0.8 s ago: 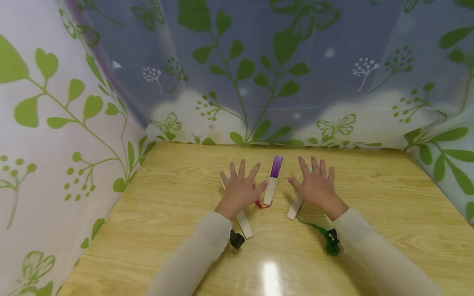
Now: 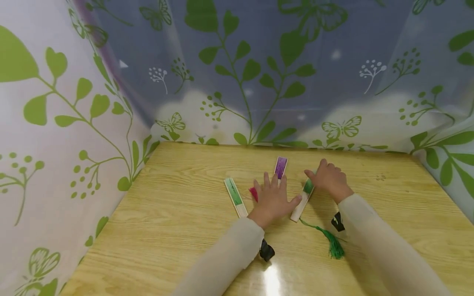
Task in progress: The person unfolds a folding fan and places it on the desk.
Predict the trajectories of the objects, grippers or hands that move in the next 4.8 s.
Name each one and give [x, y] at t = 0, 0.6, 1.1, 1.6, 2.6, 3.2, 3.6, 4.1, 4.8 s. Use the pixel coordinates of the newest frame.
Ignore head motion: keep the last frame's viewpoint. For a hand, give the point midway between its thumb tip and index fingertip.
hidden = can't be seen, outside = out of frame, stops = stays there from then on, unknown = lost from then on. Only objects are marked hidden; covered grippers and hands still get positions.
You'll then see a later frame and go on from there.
green folding fan with green tassel: [304, 197] [304, 197] [306, 195] [308, 192] [307, 185] [299, 189] [295, 194] [290, 190] [288, 186]
left hand: [290, 184] [298, 204] [296, 209] [300, 206] [299, 198] [291, 201] [286, 203] [281, 199] [279, 195]
right hand: [310, 167] [308, 177] [308, 179] [307, 176] [301, 164] [297, 169] [291, 175] [288, 175] [287, 172]

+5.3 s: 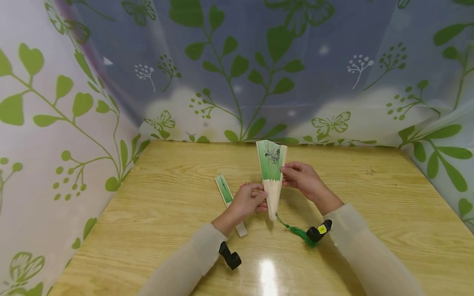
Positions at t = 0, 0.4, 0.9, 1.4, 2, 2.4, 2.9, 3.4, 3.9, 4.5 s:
green folding fan with green tassel: [273, 178] [272, 173] [270, 167] [268, 164] [265, 161] [263, 159] [261, 156] [259, 156] stops
left hand: [266, 189] [265, 185] [261, 180] [257, 179] [252, 176] [249, 174] [247, 173] stops
right hand: [279, 167] [281, 165] [285, 164] [287, 163] [290, 163] [291, 165] [290, 164] [290, 164] [293, 163] [295, 164]

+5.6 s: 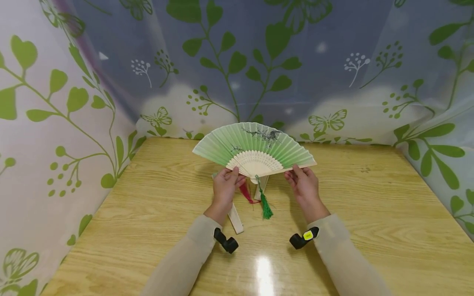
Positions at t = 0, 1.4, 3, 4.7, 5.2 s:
green folding fan with green tassel: [254, 150] [252, 150] [319, 148] [346, 170] [350, 174]
left hand: [239, 166] [236, 166] [292, 154] [308, 164] [314, 160]
right hand: [292, 165] [293, 169] [354, 174] [381, 193] [386, 200]

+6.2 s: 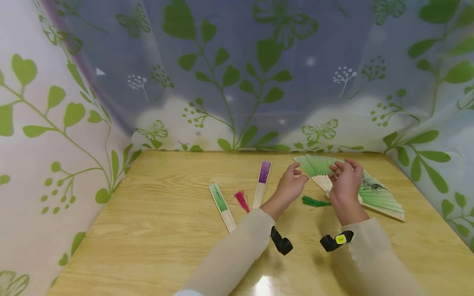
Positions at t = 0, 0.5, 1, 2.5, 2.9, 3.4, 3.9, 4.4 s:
purple folding fan with red tassel: [261, 184] [261, 184] [261, 184] [254, 184] [254, 179] [254, 174] [253, 174] [253, 179]
left hand: [300, 167] [274, 167] [260, 176] [257, 196] [258, 193] [260, 192] [256, 190] [255, 191]
right hand: [338, 160] [300, 153] [275, 155] [261, 174] [261, 169] [258, 164] [259, 167] [259, 172]

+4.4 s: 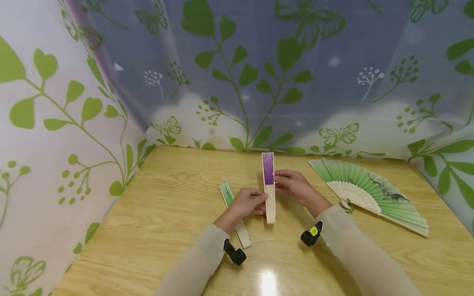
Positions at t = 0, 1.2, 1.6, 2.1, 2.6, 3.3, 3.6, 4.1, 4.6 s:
purple folding fan with red tassel: [270, 187] [270, 191] [270, 190] [271, 183] [271, 179] [272, 176] [271, 174] [270, 168] [268, 164]
left hand: [266, 194] [265, 192] [264, 191] [261, 187] [258, 186] [259, 187] [258, 185] [254, 181] [251, 178]
right hand: [272, 175] [273, 178] [274, 178] [279, 177] [283, 175] [288, 173] [290, 172] [292, 171] [293, 171]

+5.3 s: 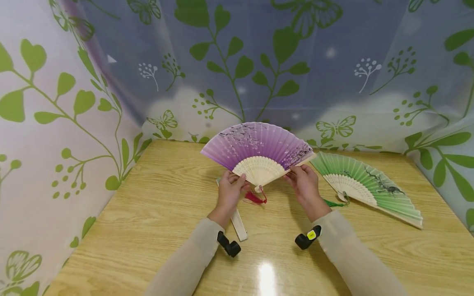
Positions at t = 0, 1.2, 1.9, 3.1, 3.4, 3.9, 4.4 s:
purple folding fan with red tassel: [258, 155] [255, 154] [251, 153] [268, 167] stops
left hand: [244, 172] [238, 170] [234, 167] [250, 173] [250, 174] stops
right hand: [291, 166] [290, 171] [284, 175] [300, 184] [299, 182] [301, 178] [309, 176]

